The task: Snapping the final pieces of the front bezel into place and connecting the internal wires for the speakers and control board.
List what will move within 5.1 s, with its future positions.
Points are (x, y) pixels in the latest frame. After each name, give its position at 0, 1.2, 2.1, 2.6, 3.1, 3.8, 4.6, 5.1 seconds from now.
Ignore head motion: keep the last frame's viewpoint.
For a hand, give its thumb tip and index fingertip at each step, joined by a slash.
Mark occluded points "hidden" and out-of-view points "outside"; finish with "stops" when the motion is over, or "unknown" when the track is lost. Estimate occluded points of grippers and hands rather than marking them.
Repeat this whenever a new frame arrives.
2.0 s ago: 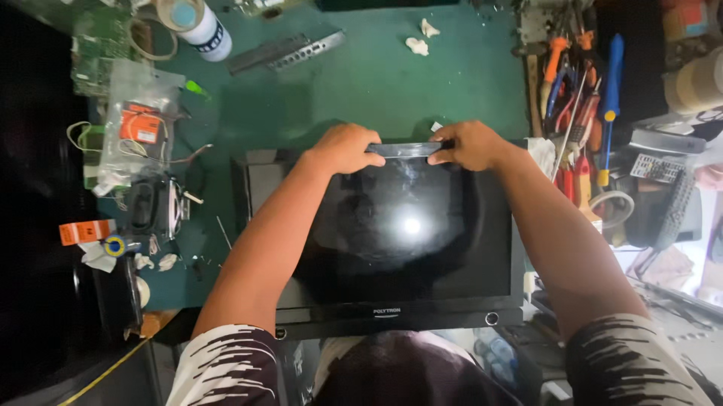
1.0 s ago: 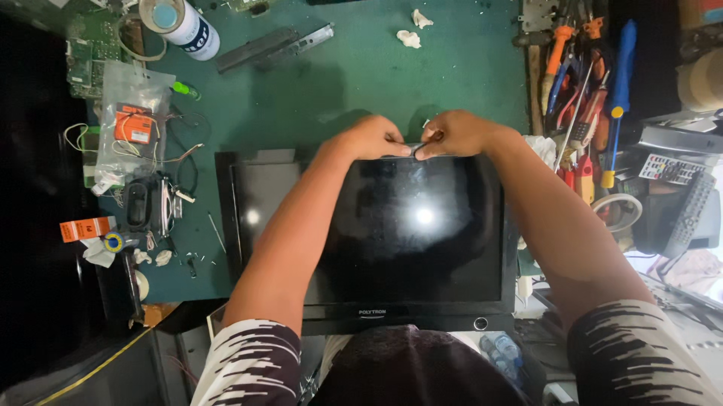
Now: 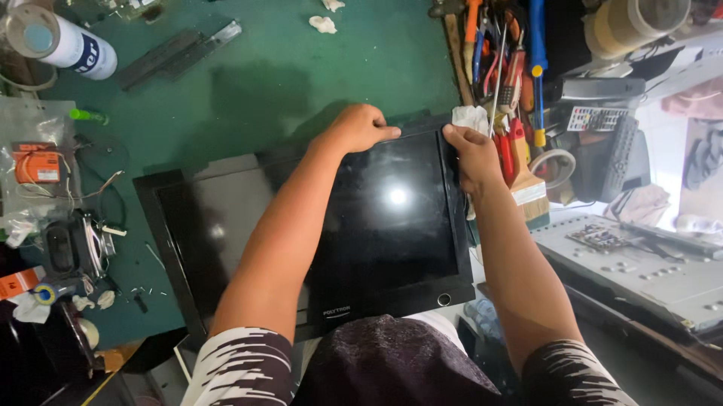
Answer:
black Polytron TV front bezel: (314, 231) (318, 232) (325, 223) (320, 222) (317, 216) (310, 239) (304, 245) (309, 245)
left hand: (400, 140)/(386, 140) (463, 136)/(426, 131) unknown
right hand: (445, 130)/(445, 133) (460, 191)/(457, 193) (463, 211)/(462, 212) (461, 245)/(463, 240) (464, 253)/(467, 248) (221, 201)/(216, 177) (173, 189)/(189, 168) (192, 194)/(196, 167)

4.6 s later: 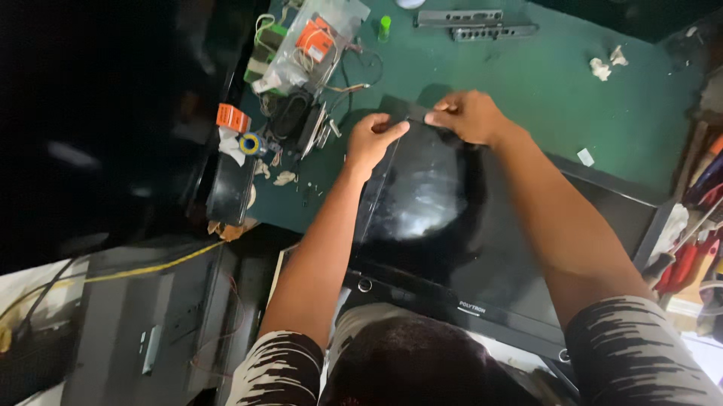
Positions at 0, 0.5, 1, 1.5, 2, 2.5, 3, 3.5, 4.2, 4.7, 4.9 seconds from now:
left hand: (416, 123)/(397, 119) (420, 114)/(411, 109) (441, 138)/(440, 111) (436, 146)/(433, 123) (442, 134)/(433, 127) (452, 141)/(442, 131) (450, 140)/(444, 129) (448, 140)/(438, 129) (418, 106)/(406, 102) (410, 111)/(403, 109) (410, 108)/(403, 106)
right hand: (422, 124)/(433, 115) (425, 137)/(432, 117) (461, 146)/(464, 126) (453, 149)/(461, 130) (452, 141)/(456, 132) (485, 148)/(488, 143) (483, 145)/(485, 144) (487, 148)/(489, 145) (451, 133)/(451, 120) (415, 131)/(416, 118) (417, 133)/(419, 120)

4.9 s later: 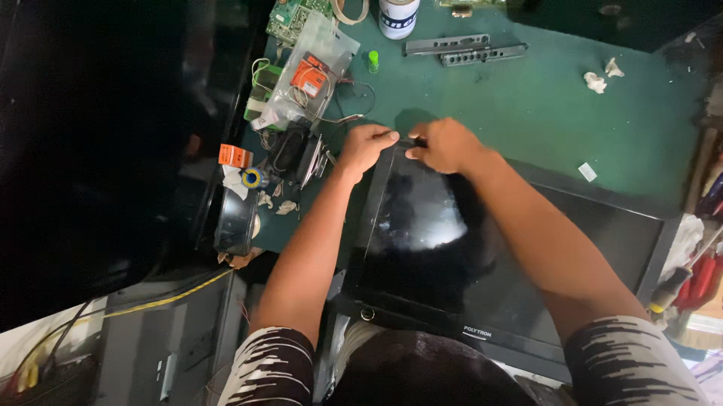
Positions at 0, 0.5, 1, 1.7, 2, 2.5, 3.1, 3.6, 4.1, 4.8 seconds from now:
black Polytron TV front bezel: (504, 257) (503, 252) (495, 242) (494, 247) (501, 240) (499, 241) (509, 239) (518, 251) (513, 250) (496, 240)
left hand: (405, 134)/(398, 131) (409, 138)/(393, 128) (397, 162)/(388, 175) (391, 160)/(372, 180) (385, 202)/(369, 200) (358, 278)/(349, 261) (353, 264)/(337, 255) (351, 277)/(335, 264) (352, 281)/(334, 270) (347, 290)/(322, 276)
right hand: (413, 158)/(415, 145) (408, 144)/(413, 144) (429, 161)/(438, 157) unknown

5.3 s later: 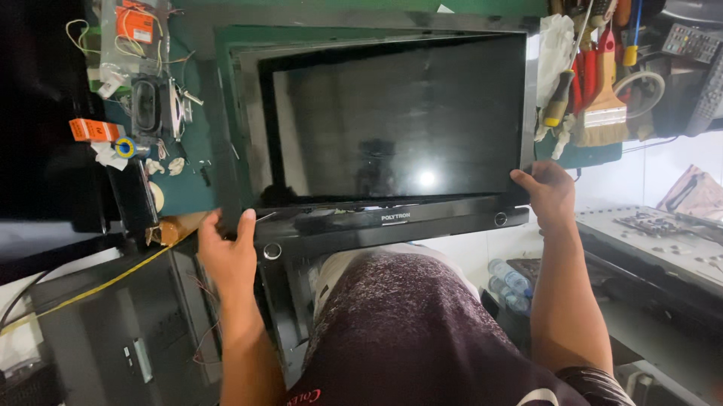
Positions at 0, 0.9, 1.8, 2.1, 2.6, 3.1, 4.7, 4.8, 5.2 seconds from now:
black Polytron TV front bezel: (378, 118) (376, 125) (378, 126) (384, 127) (392, 128) (408, 185) (497, 119) (479, 119) (487, 109)
left hand: (244, 215)/(216, 216) (244, 253)/(217, 239) (260, 203)/(240, 204) (258, 203)/(243, 206) (255, 234)/(240, 233) (267, 280)/(246, 287) (409, 235)/(419, 249) (405, 224)/(419, 231) (416, 220)/(431, 237)
right hand: (517, 177)/(533, 180) (523, 178)/(531, 171) (515, 171)/(532, 173) (524, 171)/(540, 174) (557, 179)/(571, 187) (576, 219)/(584, 211) unknown

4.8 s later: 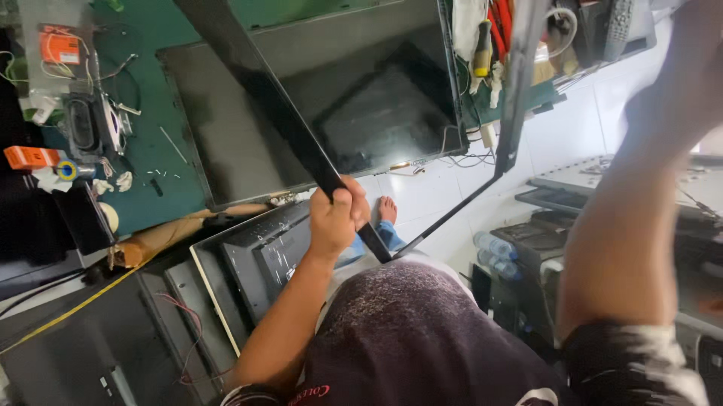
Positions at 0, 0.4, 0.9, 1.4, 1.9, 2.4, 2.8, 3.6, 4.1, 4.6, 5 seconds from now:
black Polytron TV front bezel: (390, 79) (395, 68) (460, 126) (466, 132) (452, 128) (470, 160) (477, 174) (417, 125) (414, 121) (451, 120) (450, 142)
left hand: (343, 192)/(362, 198) (353, 186)/(375, 203) (415, 204)/(417, 212) (373, 177)/(361, 159) (340, 190)/(330, 177) (363, 209)/(346, 197) (373, 225)/(362, 210) (294, 208)/(292, 207) (298, 213)/(297, 216) (338, 98)/(334, 74) (396, 12)/outside
right hand: (709, 52)/(695, 16) (486, 234)/(487, 239) (509, 225)/(499, 228) (535, 220)/(532, 228) (546, 196)/(542, 201) (562, 204)/(564, 210) (557, 228)/(555, 236) (542, 130)/(544, 140) (561, 128)/(563, 131) (575, 179)/(561, 179) (568, 198)/(554, 198)

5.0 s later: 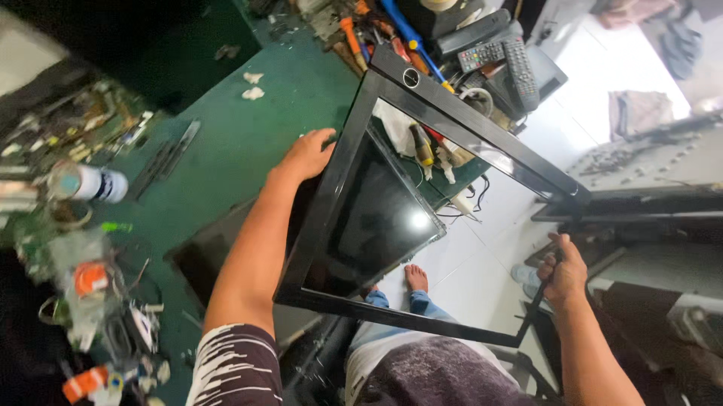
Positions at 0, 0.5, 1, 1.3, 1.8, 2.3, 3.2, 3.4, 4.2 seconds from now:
black Polytron TV front bezel: (432, 220) (440, 211) (415, 196) (385, 173) (330, 157) (239, 166) (176, 122) (204, 126) (284, 224)
LCD screen panel: (322, 231) (319, 237) (327, 237) (321, 239) (328, 233) (310, 241) (306, 234) stops
thin wire with small green control board: hidden hidden hidden hidden hidden (307, 98) (310, 70) (298, 81) (244, 171)
left hand: (337, 149)/(337, 136) (346, 140)/(340, 151) (359, 138)/(363, 145) (373, 147)/(376, 152) (375, 145)/(381, 151) (374, 143)/(378, 148) (318, 92)/(317, 76) (306, 74)/(334, 88) (136, 302)/(177, 258)
right hand: (563, 236)/(552, 237) (566, 260)/(551, 262) (569, 210)/(557, 218) (543, 160)/(536, 170) (483, 124)/(485, 137) (399, 66)/(405, 81) outside outside (422, 132)/(437, 150)

